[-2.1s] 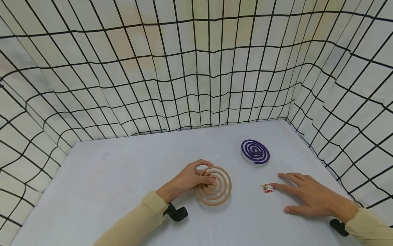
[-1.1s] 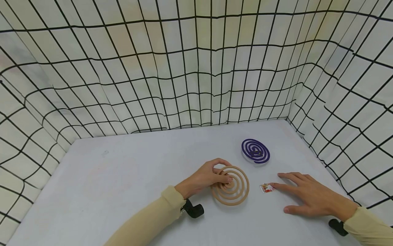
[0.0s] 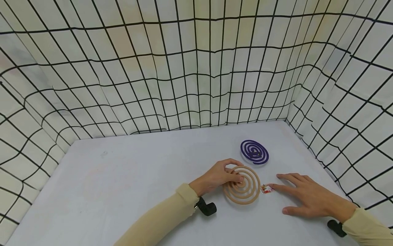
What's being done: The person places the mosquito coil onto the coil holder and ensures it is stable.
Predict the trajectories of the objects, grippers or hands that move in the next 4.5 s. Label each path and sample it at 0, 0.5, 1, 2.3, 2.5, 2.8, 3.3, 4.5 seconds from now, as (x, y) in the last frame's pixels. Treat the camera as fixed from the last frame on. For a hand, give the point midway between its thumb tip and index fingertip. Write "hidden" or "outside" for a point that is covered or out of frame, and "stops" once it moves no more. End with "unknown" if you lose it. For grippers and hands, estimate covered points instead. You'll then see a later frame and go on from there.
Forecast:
tan spiral mosquito coil: (242, 185) (246, 187) (253, 187) (263, 188) stops
left hand: (236, 173) (240, 174) (246, 175) (256, 176) stops

